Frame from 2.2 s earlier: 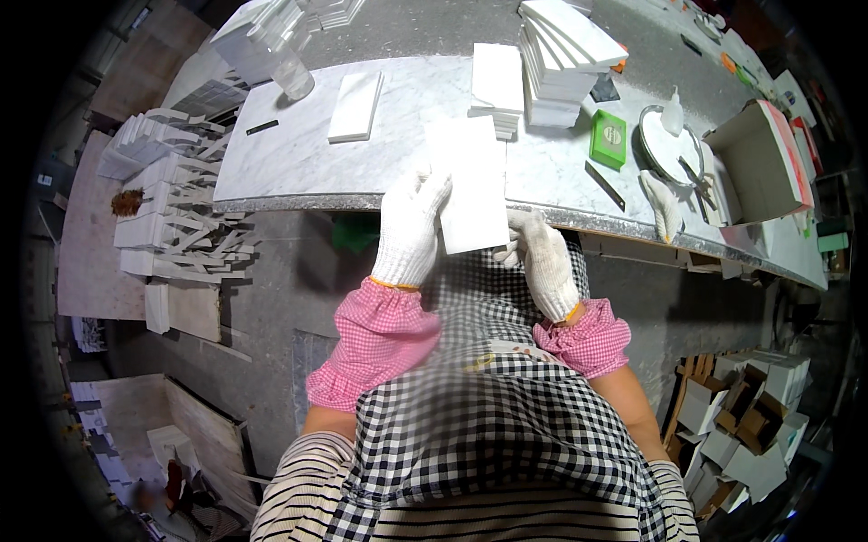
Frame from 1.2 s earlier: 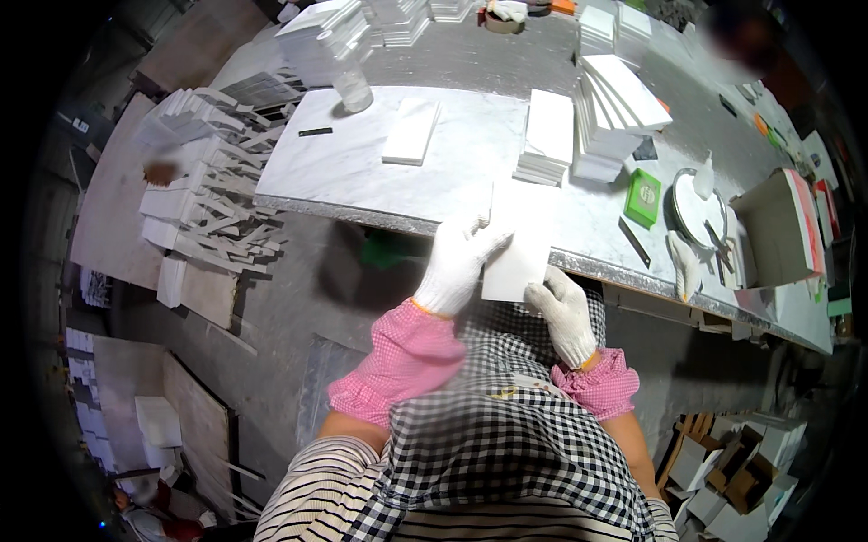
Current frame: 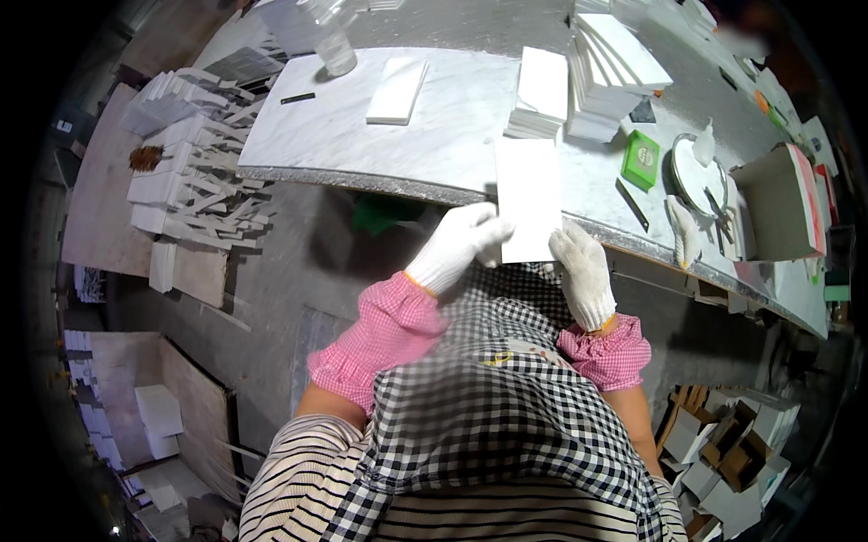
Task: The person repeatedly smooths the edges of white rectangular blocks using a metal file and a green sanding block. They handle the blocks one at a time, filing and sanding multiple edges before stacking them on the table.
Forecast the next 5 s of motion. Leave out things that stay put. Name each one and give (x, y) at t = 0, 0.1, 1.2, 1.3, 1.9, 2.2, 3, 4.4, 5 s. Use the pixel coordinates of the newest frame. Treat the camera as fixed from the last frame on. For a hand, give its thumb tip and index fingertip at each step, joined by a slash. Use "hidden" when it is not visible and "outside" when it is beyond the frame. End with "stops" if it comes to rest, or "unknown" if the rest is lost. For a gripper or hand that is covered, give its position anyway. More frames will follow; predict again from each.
white rectangular marble tile: (529, 201) (531, 200) (555, 207) (556, 208) (551, 190) (565, 188) (623, 179) (642, 167) (666, 191)
dark flat metal blade: (632, 205) (632, 205) (632, 205) (632, 205) (624, 218) (627, 221) (693, 199) (706, 204) (706, 204)
left hand: (508, 219)/(507, 226) (510, 228)/(504, 232) (584, 231)/(588, 207) (584, 234)/(589, 209) (585, 206)/(590, 182) (596, 198)/(604, 175) (654, 185)/(652, 173) (669, 157)/(669, 134) (672, 193)/(682, 181)
right hand: (553, 230)/(537, 227) (556, 229)/(545, 225) (594, 234)/(597, 217) (597, 234)/(599, 217) (627, 240)/(635, 227) (638, 233)/(640, 230) (704, 209)/(699, 209) (636, 361)/(639, 354) (580, 406)/(568, 410)

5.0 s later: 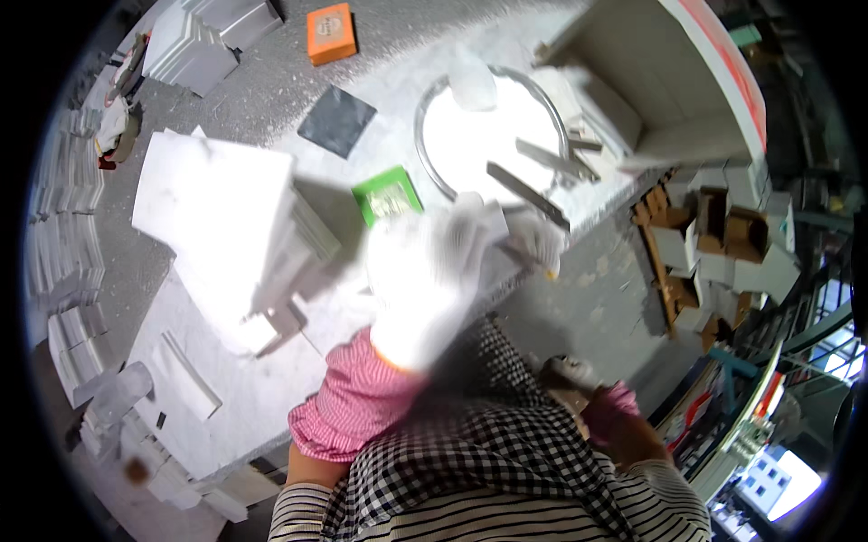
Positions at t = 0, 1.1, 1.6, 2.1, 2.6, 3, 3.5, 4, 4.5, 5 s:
white rectangular marble tile: (454, 247) (420, 245) (429, 250) (422, 228) (419, 228) stops
dark flat metal blade: (526, 194) (526, 194) (526, 194) (530, 174) (521, 175) (533, 184) (530, 196) (530, 204) (519, 196) (517, 198)
left hand: (465, 233)/(468, 201) (433, 221)/(418, 195) (450, 223)/(430, 210) (441, 201)/(428, 185) (445, 200)/(426, 178) (441, 197)/(425, 171) stops
right hand: (554, 361)/(548, 368) (533, 313)/(540, 313) (535, 199)/(541, 163) (544, 172)/(535, 161) (536, 168)/(525, 163) (553, 179)/(534, 182) (539, 185)/(519, 172) (542, 192)/(524, 172) (546, 192)/(531, 169) (546, 188)/(527, 182)

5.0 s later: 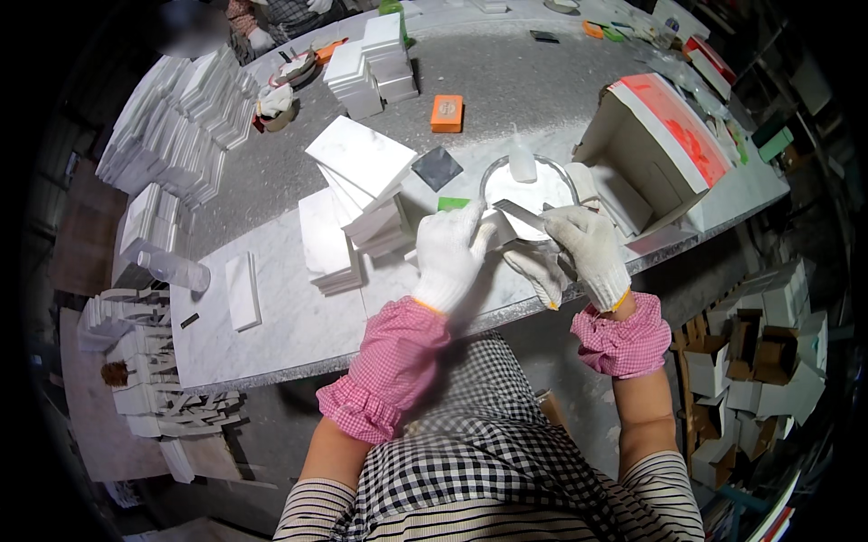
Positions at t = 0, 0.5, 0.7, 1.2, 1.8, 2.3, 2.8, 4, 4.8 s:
dark flat metal blade: (525, 215) (533, 199) (541, 220) (540, 226) stops
small translucent glue bottle: (521, 160) (521, 160) (521, 160) (521, 160) (519, 162) (540, 219) (539, 237) (536, 237) (525, 175)
right hand: (550, 223)/(543, 225) (555, 206)/(550, 213) (558, 219)/(558, 223) (559, 216)/(566, 218) (515, 162)/(532, 164) (547, 220)/(551, 223) (551, 231)/(552, 234) (548, 230)/(551, 235) (531, 172)/(538, 168)

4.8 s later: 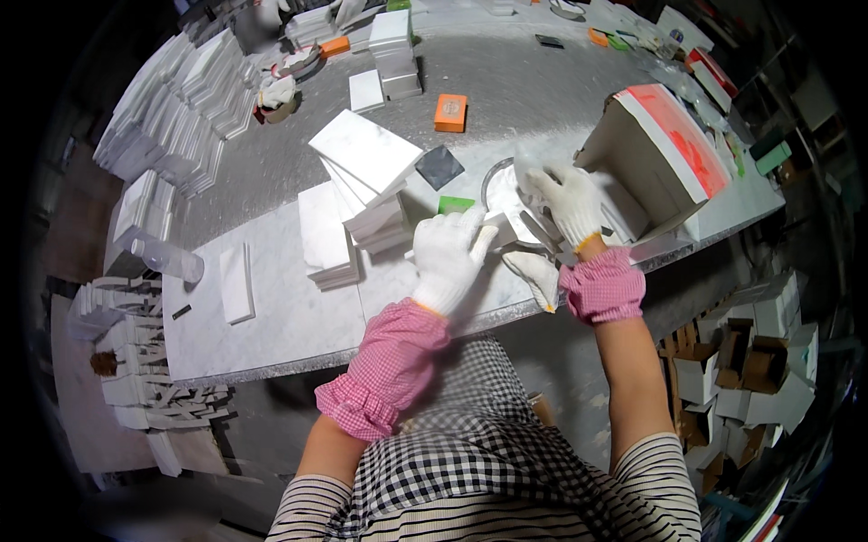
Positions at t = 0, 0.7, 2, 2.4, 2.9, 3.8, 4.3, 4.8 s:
white rectangular marble tile: (467, 240) (476, 245) (491, 242) stops
dark flat metal blade: (538, 232) (544, 230) (557, 219) (558, 218) (557, 215) (555, 220) (558, 212) (557, 226)
left hand: (493, 229)/(480, 214) (491, 223)/(484, 216) (509, 212)/(504, 210) stops
right hand: (533, 175)/(540, 172) (542, 232)/(553, 235) (563, 226)/(557, 229) (565, 227)/(560, 229) (566, 228)/(562, 227) (563, 227)/(559, 231) (566, 224)/(562, 225) (564, 227)/(567, 231)

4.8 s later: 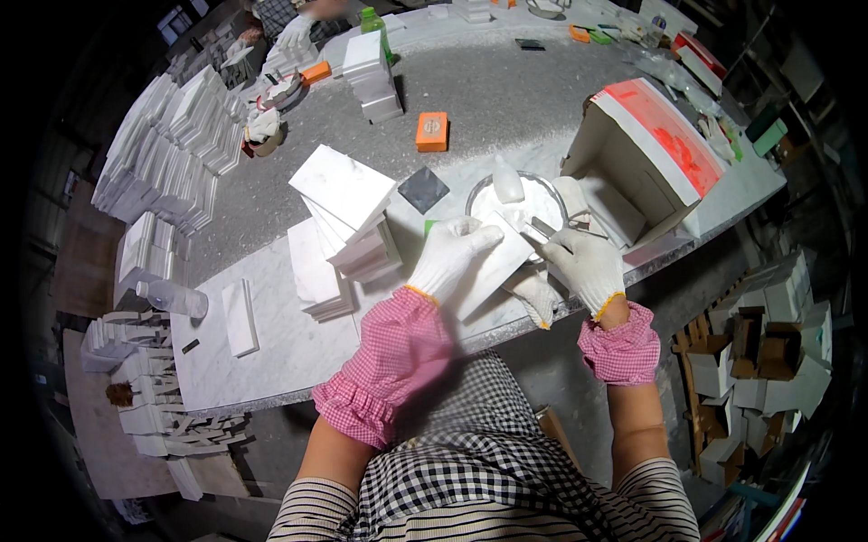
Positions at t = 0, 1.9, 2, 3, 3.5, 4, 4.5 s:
small translucent glue bottle: (506, 182) (544, 255) (544, 254) (543, 255) (541, 205) (505, 184) (507, 179)
right hand: (552, 241)/(558, 244) (548, 249)/(554, 248) (548, 249)/(554, 248) (548, 250)/(553, 250) (547, 200)/(552, 202) (514, 186)/(519, 181) (559, 252)/(563, 244)

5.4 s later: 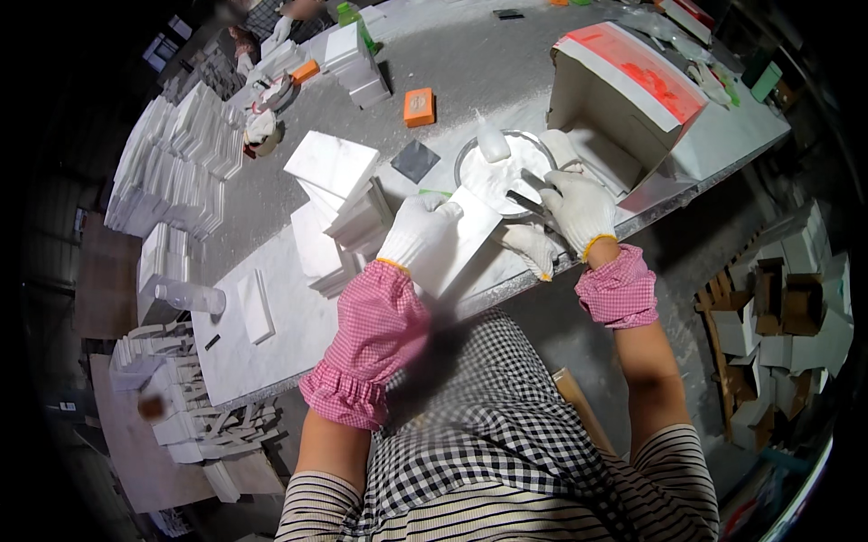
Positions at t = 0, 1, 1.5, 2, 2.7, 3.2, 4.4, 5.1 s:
white rectangular marble tile: (450, 241) (421, 299) (422, 302) (423, 303) (423, 302) (419, 299) stops
gray flat metal blade: (540, 184) (472, 277) (466, 277) (466, 278) (467, 288) (481, 272) (459, 277) (457, 284)
left hand: (460, 208)/(458, 212) (444, 288)/(437, 269) (457, 329)/(437, 266) (457, 327)/(437, 266) (458, 326)/(438, 269) (439, 332)/(438, 272) stops
right hand: (546, 191)/(552, 186) (487, 291)/(489, 281) (481, 289)/(477, 273) (478, 290)/(475, 273) (482, 297)/(477, 282) (496, 277)/(494, 265) (473, 275)/(473, 267) (473, 285)/(472, 276)

